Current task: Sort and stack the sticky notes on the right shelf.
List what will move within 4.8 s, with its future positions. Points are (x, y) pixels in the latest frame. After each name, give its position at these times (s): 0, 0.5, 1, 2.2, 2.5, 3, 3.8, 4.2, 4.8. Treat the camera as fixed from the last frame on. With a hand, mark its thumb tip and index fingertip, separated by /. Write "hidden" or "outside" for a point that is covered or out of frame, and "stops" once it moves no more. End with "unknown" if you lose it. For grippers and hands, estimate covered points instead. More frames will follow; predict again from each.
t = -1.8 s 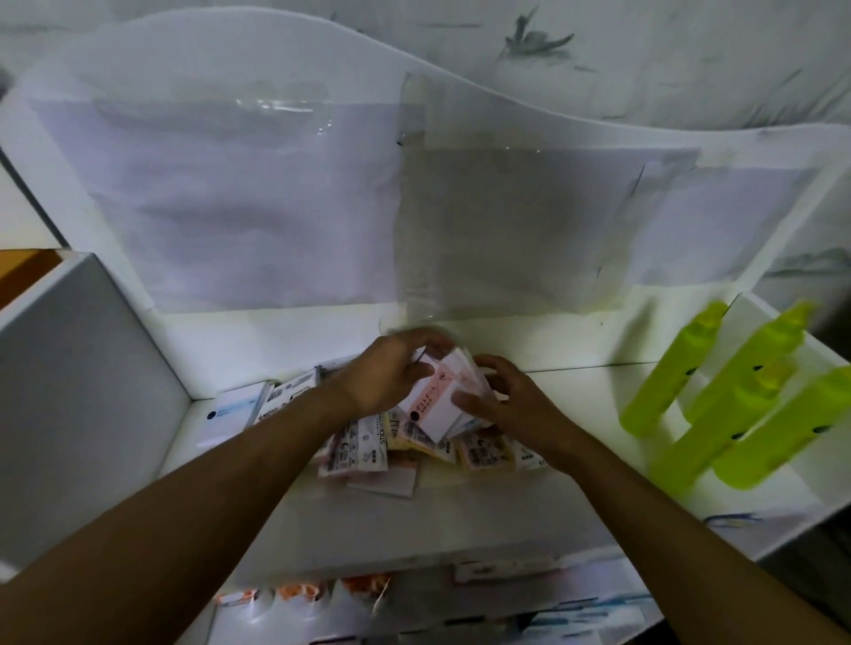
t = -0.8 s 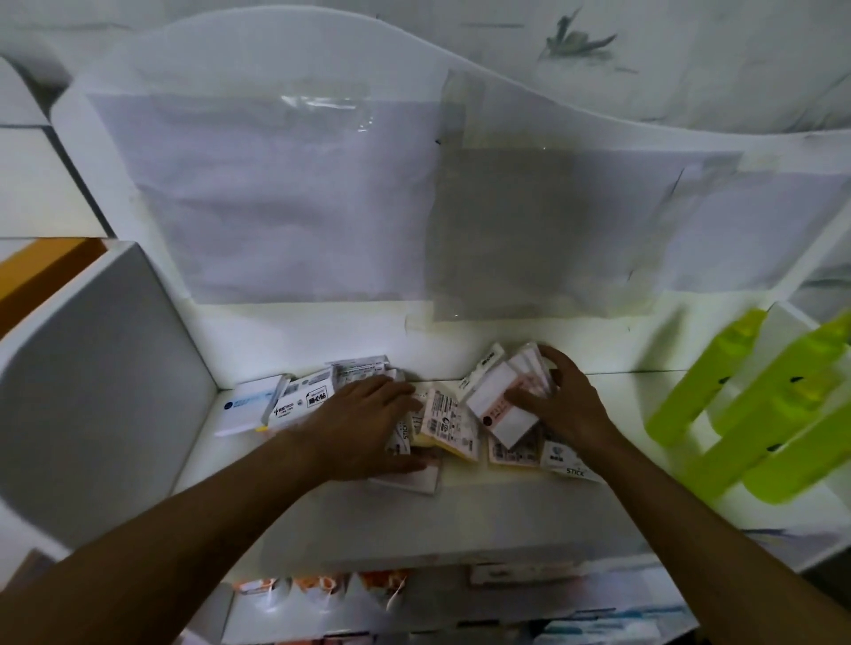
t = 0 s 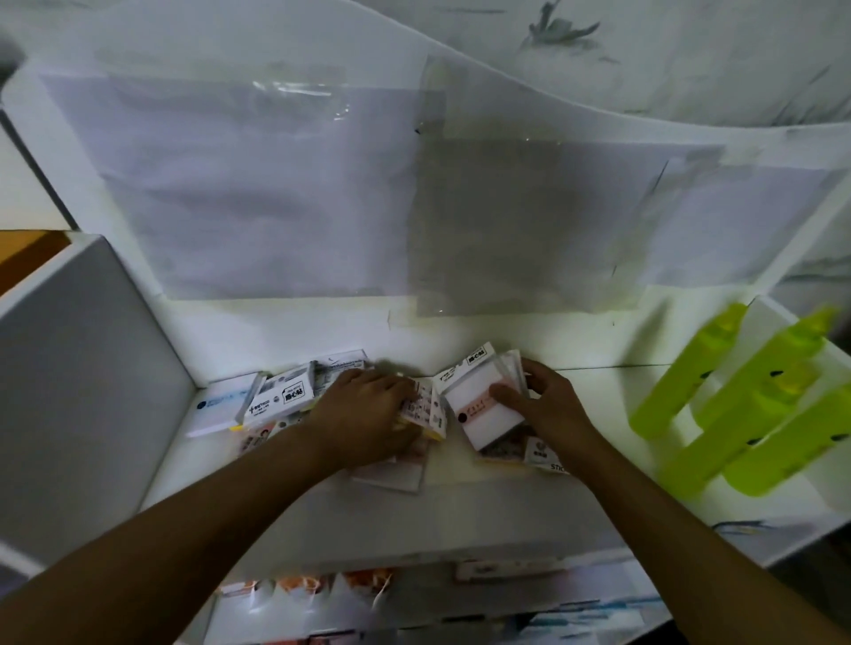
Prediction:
bunch of white sticky note packs with pink bands: (483, 399) (548, 365) (528, 386) hidden outside outside outside outside outside
yellow sticky note pack: (423, 407) (427, 413) (434, 421) hidden hidden hidden hidden hidden hidden
left hand: (421, 427)/(420, 387) (424, 445)/(423, 396) (425, 445)/(432, 410) outside outside outside outside outside outside
right hand: (490, 386)/(503, 358) (570, 355)/(568, 345) (545, 371)/(553, 353) unknown

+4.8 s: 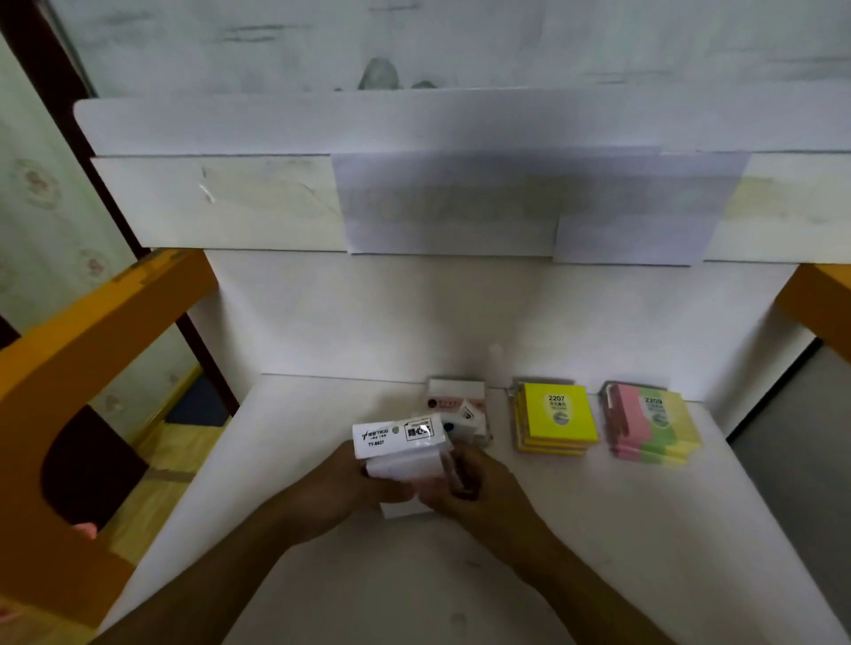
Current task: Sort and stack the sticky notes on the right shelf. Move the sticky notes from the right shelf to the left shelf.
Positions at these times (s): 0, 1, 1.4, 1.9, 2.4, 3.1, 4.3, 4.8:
bunch of white sticky note packs with pink bands: (404, 468) (452, 460) (432, 458) (440, 453) (455, 383) (467, 397) stops
left hand: (409, 491)/(424, 437) (433, 471)/(441, 434) (438, 487)/(445, 438) (442, 487)/(453, 431) (442, 383)/(443, 380) (452, 371)/(461, 361) outside outside
right hand: (422, 493)/(426, 453) (459, 479)/(459, 429) (440, 482)/(464, 414) (453, 478)/(457, 441) (470, 393)/(476, 377) (523, 407)/(518, 382) outside outside

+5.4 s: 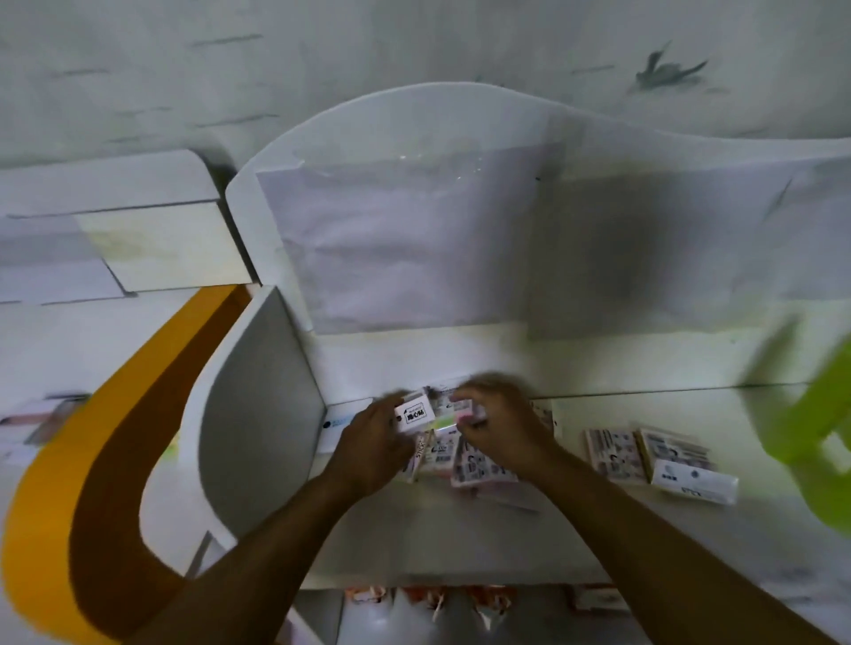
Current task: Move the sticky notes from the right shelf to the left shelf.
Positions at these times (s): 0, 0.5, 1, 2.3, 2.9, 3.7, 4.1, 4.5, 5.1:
white sticky note pack with blue band: (411, 412) (396, 384) (393, 398) (547, 380) (456, 289) outside outside (2, 404) (22, 411)
pink, green and yellow sticky note pack: (453, 408) (449, 410) (454, 411) (455, 417) (350, 298) outside outside outside outside
left hand: (409, 448)/(419, 401) (397, 395)/(386, 380) (393, 397)/(382, 376) (451, 435)/(444, 410) (329, 291)/(334, 266) outside outside outside outside
right hand: (462, 420)/(450, 397) (458, 420)/(450, 399) (453, 427)/(456, 400) (552, 364)/(554, 358) (464, 273)/(464, 244) outside outside (10, 393)/(0, 379) (11, 405)/(42, 383)

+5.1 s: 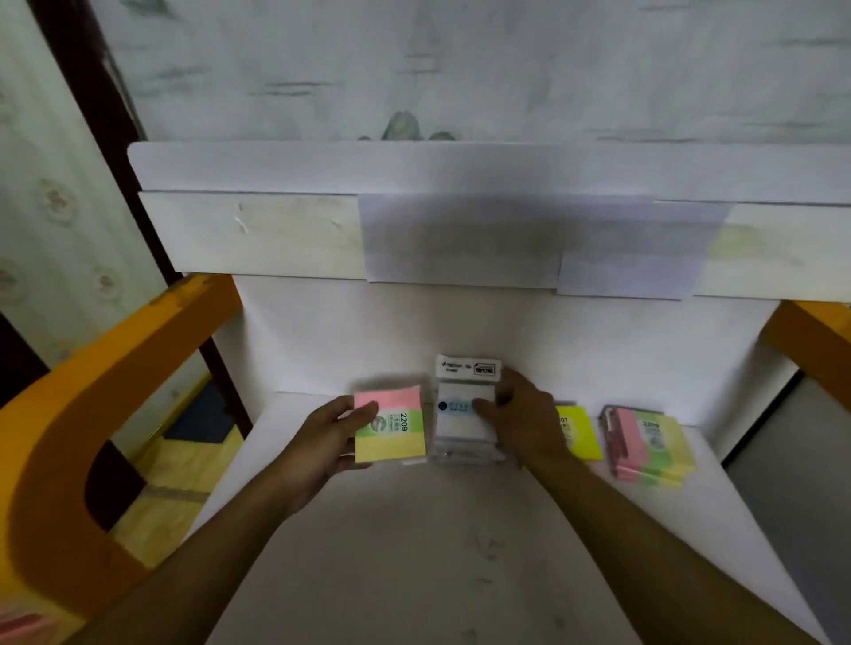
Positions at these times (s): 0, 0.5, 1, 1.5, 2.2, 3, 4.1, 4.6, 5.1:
pink, green and yellow sticky note pack: (390, 426) (492, 389) (641, 449) (647, 435) (676, 444) stops
left hand: (376, 404)/(384, 405) (475, 393)/(487, 375) (627, 418)/(625, 405) (616, 430)/(634, 426) outside outside outside outside outside
right hand: (474, 400)/(488, 378) (534, 397)/(517, 422) (658, 432)/(659, 393) (666, 415)/(667, 399) outside outside outside outside outside

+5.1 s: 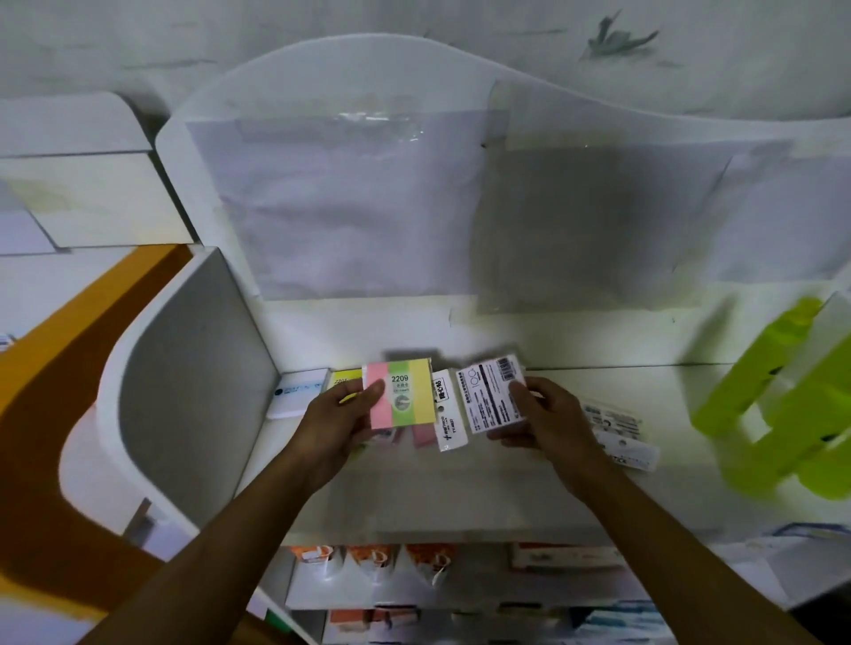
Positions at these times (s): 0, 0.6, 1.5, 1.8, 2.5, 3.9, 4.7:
pink, green and yellow sticky note pack: (399, 394) (327, 405) outside outside outside outside (137, 376)
white sticky note pack with pink band: (489, 395) (435, 385) outside outside outside outside outside
left hand: (381, 386)/(388, 388) (287, 403)/(290, 377) outside outside outside outside outside
right hand: (514, 385)/(502, 385) (426, 403)/(417, 377) outside outside outside outside (121, 362)/(145, 355)

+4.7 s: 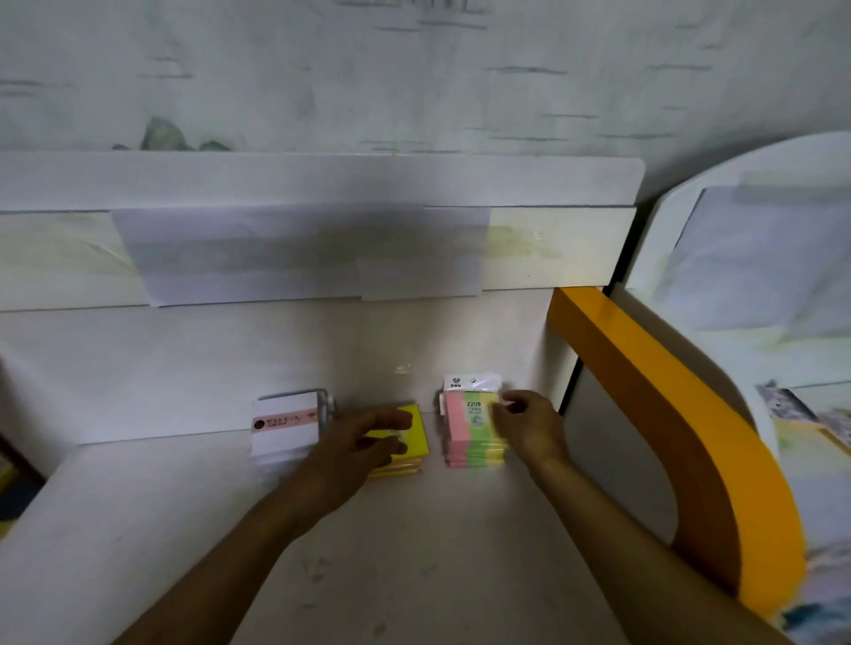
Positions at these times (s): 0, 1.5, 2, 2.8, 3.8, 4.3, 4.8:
yellow sticky note pack: hidden hidden outside (803, 400) outside outside outside
yellow sticky note pack: hidden outside outside outside outside outside (624, 576)
left hand: (401, 442)/(408, 420) outside outside (834, 443)/(826, 415) (845, 404)/outside outside outside/(425, 635)
right hand: (496, 403)/(500, 395) outside outside outside outside outside (597, 535)/(597, 502)

